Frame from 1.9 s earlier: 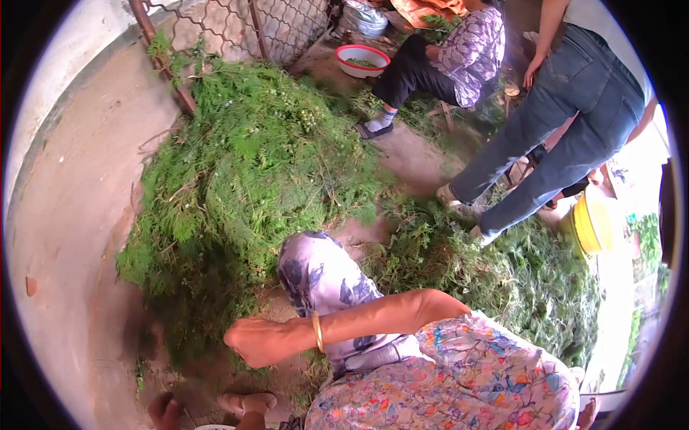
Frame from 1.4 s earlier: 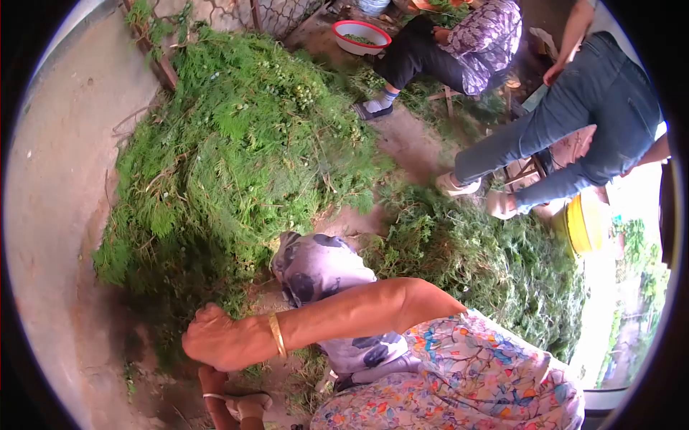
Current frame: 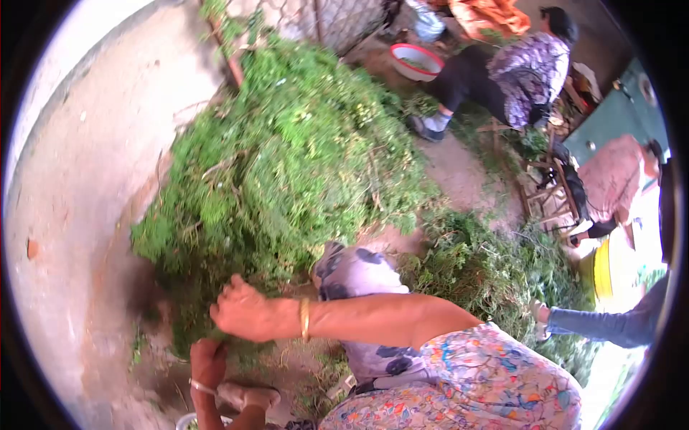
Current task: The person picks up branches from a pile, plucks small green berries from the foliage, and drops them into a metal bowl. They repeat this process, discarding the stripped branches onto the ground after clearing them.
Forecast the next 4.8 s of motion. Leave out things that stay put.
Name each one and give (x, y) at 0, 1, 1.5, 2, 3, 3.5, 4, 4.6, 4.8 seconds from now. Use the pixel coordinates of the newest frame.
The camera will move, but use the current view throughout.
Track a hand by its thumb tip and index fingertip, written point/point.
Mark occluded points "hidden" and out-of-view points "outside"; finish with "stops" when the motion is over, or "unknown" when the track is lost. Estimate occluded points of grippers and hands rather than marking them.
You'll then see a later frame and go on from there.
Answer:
small cypress branch: (202, 310) (170, 268) (168, 286) (168, 287) (176, 273) (169, 291) (182, 260) (174, 282) (184, 259)
left hand: (227, 350)/(224, 348) (165, 343)/(159, 334) (187, 344)/(182, 332) (184, 344)/(171, 338) (176, 346)/(182, 343) (175, 341)/(181, 344) (161, 349)/(161, 343) (184, 340)/(188, 343) (172, 352)/(178, 347)
right hand: (238, 321)/(231, 311) (194, 284)/(201, 293) (178, 290)/(197, 292) (178, 293)/(197, 299) (188, 281)/(196, 283) (187, 302)/(190, 307) (191, 273)/(193, 278) (191, 280)/(195, 288) (195, 251)/(199, 260)

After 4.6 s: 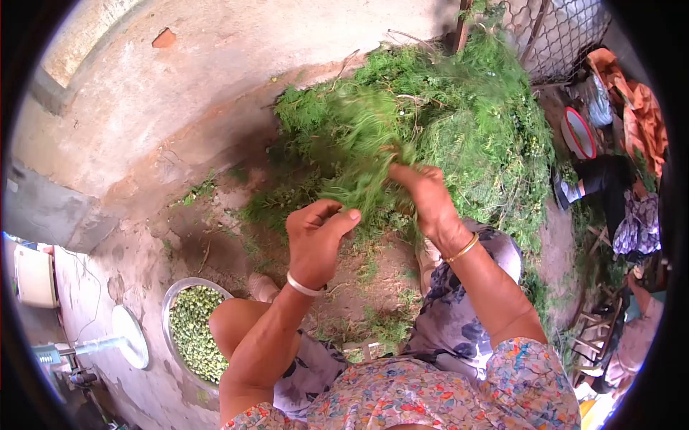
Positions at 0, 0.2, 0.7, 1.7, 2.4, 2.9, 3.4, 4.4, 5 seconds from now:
small cypress branch: (371, 156) (404, 145) (395, 163) (402, 151) (388, 169) (400, 153) (339, 198) (364, 183) (384, 175)
handful of green berries: (321, 223) (324, 223) (332, 233) (347, 250) (365, 251) (335, 241) hidden hidden (320, 228)
left hand: (350, 212)/(349, 218) (328, 215)/(336, 215) (349, 210)/(349, 213) (355, 230)/(360, 232) (375, 234)/(374, 230) (330, 225)/(340, 219) (311, 209)/(323, 202) (377, 238)/(376, 237) (324, 203)/(329, 200)
right hand: (395, 166)/(390, 176) (424, 147)/(419, 156) (423, 153)/(419, 157) (432, 147)/(427, 151) (400, 162)/(404, 173) (401, 163)/(404, 183) (369, 243)/(375, 238) (364, 207)/(373, 210) (395, 163)/(390, 181)

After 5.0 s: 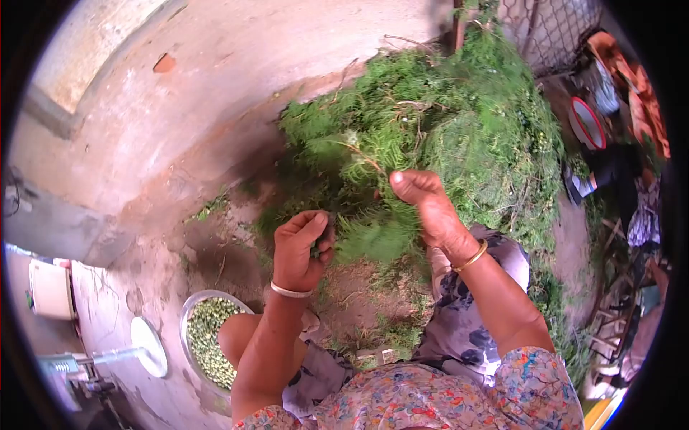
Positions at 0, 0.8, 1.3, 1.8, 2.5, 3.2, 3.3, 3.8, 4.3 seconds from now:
small cypress branch: (379, 188) (334, 226) (337, 229) (354, 208) (354, 214) (408, 205) (419, 203) (517, 233) (581, 290)
handful of green berries: (320, 243) (305, 250) (284, 246) (263, 241) hidden hidden hidden hidden hidden
left hand: (323, 218)/(327, 216) (309, 230)/(316, 217) (321, 233)/(323, 219) (258, 223)/(265, 209) (244, 221)/(243, 218) unknown
right hand: (388, 176)/(385, 194) (356, 225)/(378, 242) (357, 231)/(386, 241) (369, 221)/(392, 226) (370, 235)/(390, 235) unknown

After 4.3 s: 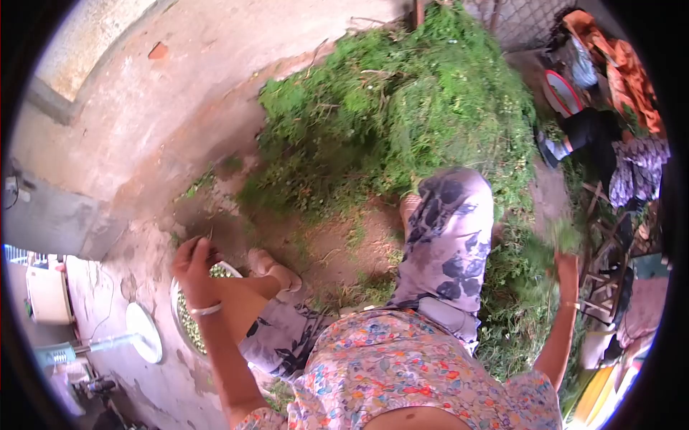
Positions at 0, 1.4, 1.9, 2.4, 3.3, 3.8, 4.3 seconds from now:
large cypress branch with berries: (296, 188) (296, 188) (297, 184) (295, 193) (292, 145) (314, 125) (293, 105)
left hand: (203, 242)/(205, 237) (318, 163)/(322, 169) (317, 165)/(324, 170) (309, 198)/(309, 197) (299, 188)/(291, 198) (336, 190)/(331, 188) (284, 140)/(268, 129)
right hand: (559, 258)/(559, 259) (375, 143)/(377, 132) (377, 149)/(378, 134) (377, 146)/(384, 139) (316, 160)/(321, 154) (315, 134)/(322, 125) (312, 131)/(313, 134)

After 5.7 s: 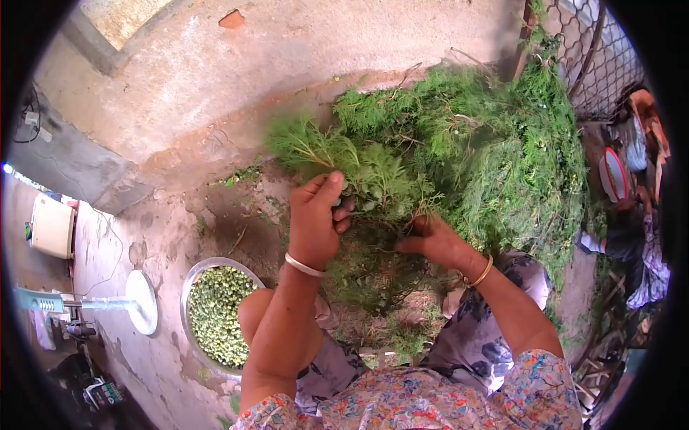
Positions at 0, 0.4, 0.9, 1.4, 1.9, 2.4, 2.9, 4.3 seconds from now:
large cypress branch with berries: (371, 204) (371, 201) (387, 198) (388, 202) (389, 204) (378, 210) (382, 216) (389, 197)
handful of green berries: (339, 204) (338, 204) (337, 194) (334, 191) (377, 212) (329, 211) (355, 208) (332, 211)
left hand: (343, 181)/(344, 185) (330, 180)/(338, 184) (320, 183)/(329, 179) (321, 176)/(334, 168) (396, 207)/(384, 193) (333, 186)/(337, 180) (371, 206)/(360, 199) (328, 188)/(337, 185)
right hand: (399, 248)/(392, 230) (402, 245)/(398, 225) (409, 240)/(401, 219) (405, 239)/(403, 216) (401, 244)/(399, 222) (402, 246)/(400, 223) (401, 247)/(395, 228) (409, 228)/(407, 209)

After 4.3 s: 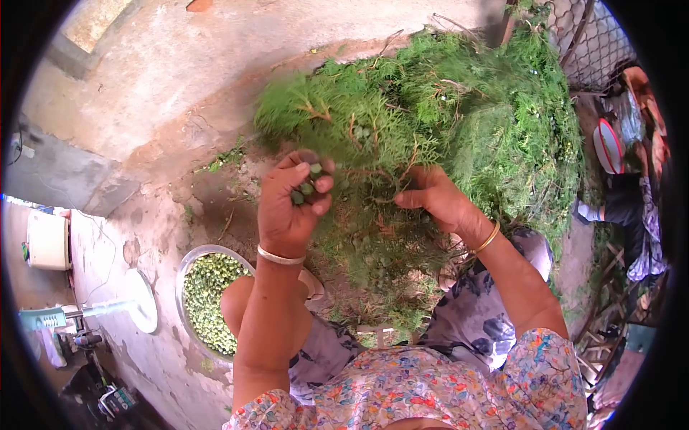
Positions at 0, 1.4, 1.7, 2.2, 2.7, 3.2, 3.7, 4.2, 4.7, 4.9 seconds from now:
large cypress branch with berries: (371, 167) (403, 149) (408, 144) (398, 149) (385, 157) (373, 165) (364, 166) (397, 144) (382, 155) (385, 156)
handful of green berries: (307, 185) (347, 209) (334, 209) (332, 202) (329, 195) (326, 202) (323, 208) (346, 221) hidden hidden
left hand: (300, 160)/(310, 156) (354, 188)/(350, 181) (338, 188)/(345, 179) (384, 202)/(380, 190) (328, 168)/(334, 167) (348, 179)/(346, 180) (318, 178)/(326, 185) (355, 190)/(359, 187) (395, 203)/(393, 193) (394, 204)/(393, 196)
right hand: (395, 199)/(393, 178) (415, 168)/(415, 160) (420, 163)/(420, 158) (409, 173)/(407, 169) (405, 185)/(408, 171) (396, 200)/(397, 178) (403, 197)/(409, 174) (412, 166)/(409, 161) (394, 187)/(394, 178) (395, 186)/(397, 180)

